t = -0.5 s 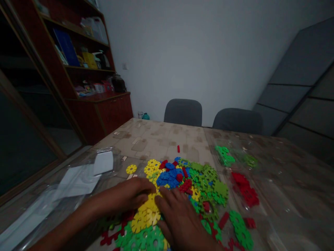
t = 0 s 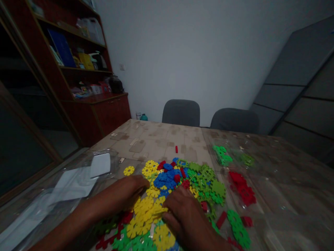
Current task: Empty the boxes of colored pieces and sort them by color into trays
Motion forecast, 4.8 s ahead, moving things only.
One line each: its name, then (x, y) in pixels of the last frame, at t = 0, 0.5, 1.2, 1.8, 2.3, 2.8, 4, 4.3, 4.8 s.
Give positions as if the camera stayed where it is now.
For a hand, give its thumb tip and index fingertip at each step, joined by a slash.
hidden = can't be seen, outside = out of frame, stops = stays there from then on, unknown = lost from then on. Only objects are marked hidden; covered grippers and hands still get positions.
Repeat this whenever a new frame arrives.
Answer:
small stack of yellow flower discs: hidden (174, 202) (183, 218) (188, 213) (193, 208) (278, 170) (266, 183) stops
left hand: (146, 188)/(148, 196) (145, 207)/(152, 207) (149, 220)/(161, 205) (144, 225)/(162, 204) (144, 220)/(156, 198) (141, 216)/(150, 197) (138, 227)/(156, 203) (147, 213)/(160, 206) outside/(171, 242)
right hand: (163, 215)/(165, 215) (181, 204)/(179, 202) (189, 217)/(187, 218) outside/(169, 222) (196, 216)/(195, 214) (273, 165)/(278, 173) (167, 233)/(164, 228) (184, 213)/(176, 218) unknown

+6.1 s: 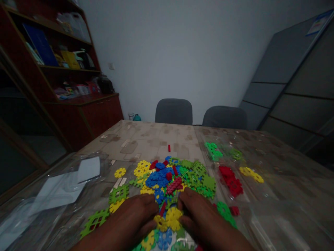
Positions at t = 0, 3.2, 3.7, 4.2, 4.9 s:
bunch of yellow flower discs: (174, 218) (253, 181) stops
left hand: (159, 221)/(157, 225) (146, 199)/(153, 198) (135, 229)/(149, 215) outside/(145, 223) (122, 250)/(151, 225)
right hand: (186, 223)/(179, 211) (165, 230)/(165, 235) (147, 249)/(157, 240) (151, 234)/(148, 235) (176, 233)/(176, 238)

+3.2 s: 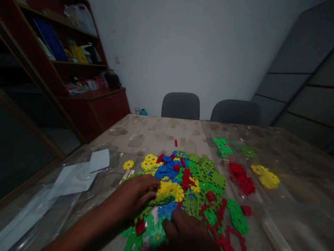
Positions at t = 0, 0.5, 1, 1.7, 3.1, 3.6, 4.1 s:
bright green flower disc: hidden hidden hidden hidden hidden (168, 226) (180, 207)
left hand: (154, 192)/(160, 191) (144, 219)/(157, 207) outside/(153, 214) (132, 237)/(159, 216) unknown
right hand: (172, 223)/(172, 227) (155, 239)/(164, 231) (159, 225)/(156, 225) (183, 226)/(183, 231) (164, 240)/(161, 221) (168, 231)/(172, 226) (185, 216)/(179, 198)

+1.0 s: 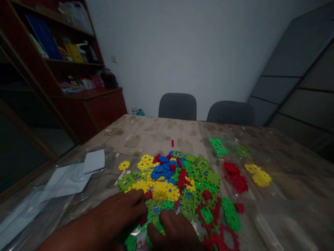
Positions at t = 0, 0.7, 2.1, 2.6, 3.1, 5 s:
bright green flower disc: hidden hidden hidden (164, 226) (176, 207) (220, 150)
left hand: outside/(149, 215) (127, 238)/(155, 217) unknown
right hand: (154, 225)/(152, 226) (179, 225)/(179, 230) (160, 240)/(157, 221) (164, 231)/(168, 226) (181, 216)/(175, 198) (236, 139)/(231, 138)

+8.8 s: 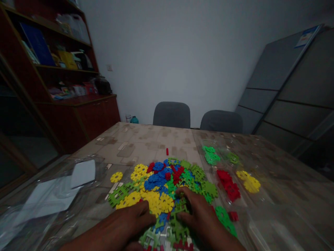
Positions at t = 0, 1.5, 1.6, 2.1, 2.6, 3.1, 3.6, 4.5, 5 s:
olive green square lattice piece: (181, 211) (233, 156) stops
bunch of red lattice pieces: hidden hidden hidden hidden (181, 245) (181, 245) (181, 245) outside (170, 241)
right hand: (184, 217)/(175, 196) (240, 147)/(237, 147) (238, 155)/(233, 154) (241, 171)/(230, 167) (212, 205)/(200, 193) (192, 225)/(182, 206) (184, 231)/(173, 213) outside/(183, 246) outside/(174, 240)

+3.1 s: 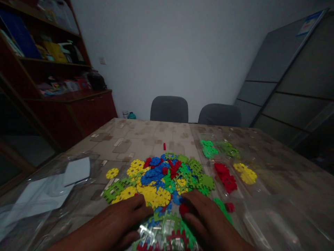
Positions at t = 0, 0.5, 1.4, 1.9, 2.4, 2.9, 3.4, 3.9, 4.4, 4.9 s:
bunch of red lattice pieces: (177, 238) (177, 238) (169, 250) (166, 235) (188, 215) (230, 178) (231, 186) stops
left hand: (131, 234)/(153, 222) (134, 238)/(152, 227) outside (156, 241)/(158, 240) unknown
right hand: (189, 218)/(179, 200) (180, 223)/(169, 207) (186, 243)/(180, 238) (172, 246)/(170, 233) (196, 215)/(187, 210) (234, 173)/(232, 175) (236, 182)/(231, 185) (215, 209)/(211, 214) (183, 240)/(174, 220) (180, 219)/(174, 208)

